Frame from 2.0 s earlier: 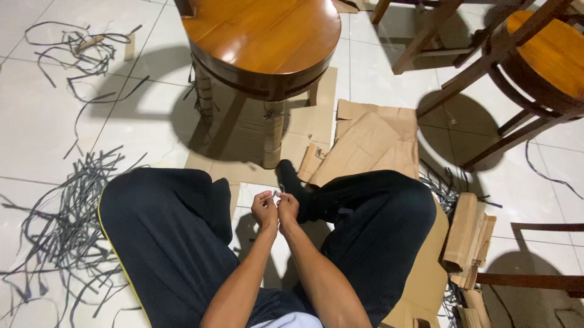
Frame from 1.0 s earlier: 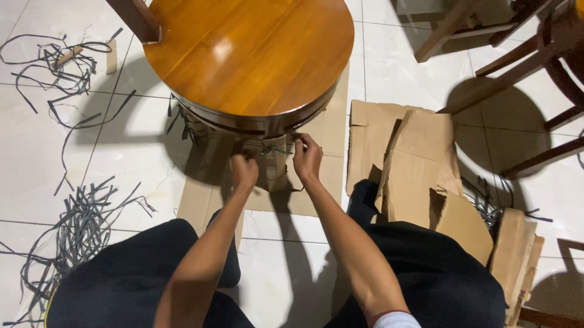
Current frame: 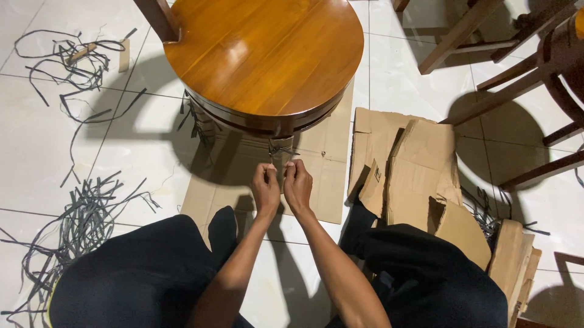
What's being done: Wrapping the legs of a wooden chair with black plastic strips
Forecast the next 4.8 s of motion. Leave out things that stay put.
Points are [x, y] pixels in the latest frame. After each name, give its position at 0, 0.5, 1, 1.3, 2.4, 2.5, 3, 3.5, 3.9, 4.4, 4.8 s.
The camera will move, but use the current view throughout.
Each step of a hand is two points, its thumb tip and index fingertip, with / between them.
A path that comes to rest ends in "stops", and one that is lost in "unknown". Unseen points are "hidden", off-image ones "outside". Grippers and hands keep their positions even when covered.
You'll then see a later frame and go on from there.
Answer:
left hand: [271, 167]/[276, 172] [275, 179]/[277, 182] [282, 184]/[283, 188] [273, 175]/[275, 174] [267, 162]/[275, 164] [275, 161]/[278, 163] [277, 167]/[275, 165] [276, 178]/[276, 169] [271, 167]/[269, 181] [268, 162]/[264, 184] [262, 164]/[259, 181]
right hand: [293, 164]/[286, 168] [283, 172]/[278, 171] [280, 168]/[279, 170] [280, 167]/[279, 171] [281, 165]/[279, 166] [282, 165]/[279, 168] [280, 168]/[279, 165] [279, 171]/[281, 175] [283, 164]/[287, 167] [291, 161]/[287, 164] [301, 160]/[294, 162]

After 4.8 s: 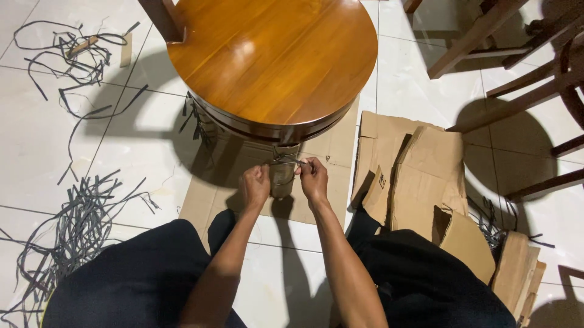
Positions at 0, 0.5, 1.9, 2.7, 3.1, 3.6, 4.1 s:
left hand: [265, 165]/[261, 183] [278, 169]/[274, 169] [289, 163]/[286, 161] [284, 164]/[284, 164] [283, 164]/[284, 164] [283, 165]/[280, 164] [279, 164]/[279, 162]
right hand: [305, 163]/[298, 164] [300, 164]/[297, 165] [287, 175]/[282, 179] [293, 163]/[291, 164] [291, 162]/[289, 161] [288, 168]/[284, 163] [286, 171]/[285, 163]

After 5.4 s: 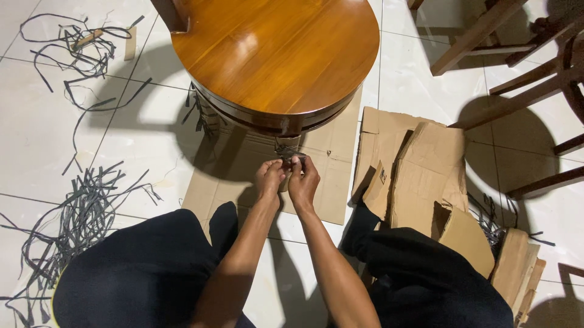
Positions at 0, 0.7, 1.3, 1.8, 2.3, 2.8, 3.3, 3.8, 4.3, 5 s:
black plastic strip: hidden hidden hidden hidden hidden hidden [126, 194] [135, 189] [9, 198] [188, 177]
left hand: [281, 160]/[281, 162] [274, 160]/[273, 159] [274, 168]/[274, 167] [274, 175]/[275, 172] [266, 197]/[272, 193] [236, 206]/[240, 204] [168, 217]/[157, 211] [160, 193]/[149, 186] [40, 170]/outside [172, 164]/[180, 151]
right hand: [296, 160]/[291, 160] [306, 161]/[297, 162] [300, 162]/[293, 164] [290, 168]/[286, 166] [296, 193]/[287, 192] [247, 202]/[240, 202] [191, 217]/[180, 214] [191, 207]/[181, 205] [187, 199]/[177, 196] [206, 177]/[215, 156]

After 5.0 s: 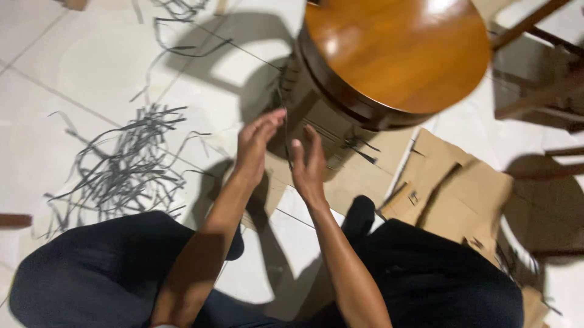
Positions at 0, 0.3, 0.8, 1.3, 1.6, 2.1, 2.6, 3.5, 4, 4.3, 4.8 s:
black plastic strip: [286, 137] [324, 183] [367, 159] [365, 167] [361, 169] [348, 160] [339, 165] [345, 162] [341, 163] stops
left hand: [275, 121]/[281, 112] [305, 160]/[307, 151] [355, 161]/[346, 138] [351, 157]/[344, 145] [338, 132]/[331, 133] [316, 146]/[317, 148] [337, 165]/[337, 167] [335, 152]/[335, 154] [336, 155]/[335, 157] [331, 162]/[327, 160] [335, 164]/[329, 164]
right hand: [296, 143]/[306, 127] [332, 174]/[326, 170] [375, 154]/[371, 155] [367, 147]/[361, 148] [363, 152]/[353, 146] [363, 163]/[358, 162] [343, 168]/[340, 159] [342, 162]/[338, 164] [347, 163]/[345, 167] [347, 166]/[346, 167] [345, 164]/[342, 164]

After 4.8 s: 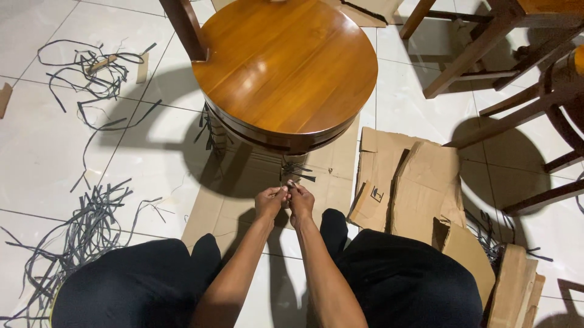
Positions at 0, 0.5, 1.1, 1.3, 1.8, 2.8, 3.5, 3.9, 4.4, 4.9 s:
black plastic strip: [287, 188] [285, 188] [283, 192] [283, 192] [284, 192] [286, 183] [292, 178] [293, 176] [289, 185] [287, 182]
left hand: [286, 188]/[283, 189] [283, 196]/[285, 192] [285, 192]/[283, 190] [284, 193]/[284, 191] [284, 194]/[282, 192] [259, 177]/[260, 181] [278, 185]/[277, 186] [282, 182]/[283, 189] [285, 179]/[286, 186] [286, 177]/[287, 179]
right hand: [294, 185]/[292, 186] [293, 184]/[289, 187] [297, 187]/[289, 187] [294, 184]/[289, 186] [297, 185]/[290, 191] [315, 181]/[312, 182] [316, 167]/[315, 168] [319, 175]/[318, 177] [300, 181]/[295, 181] [295, 185]/[289, 188]

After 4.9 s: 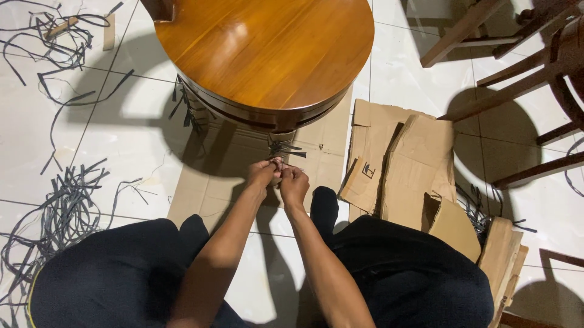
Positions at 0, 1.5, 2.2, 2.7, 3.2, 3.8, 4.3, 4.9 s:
right hand: [287, 169]/[281, 172] [283, 164]/[278, 161] stops

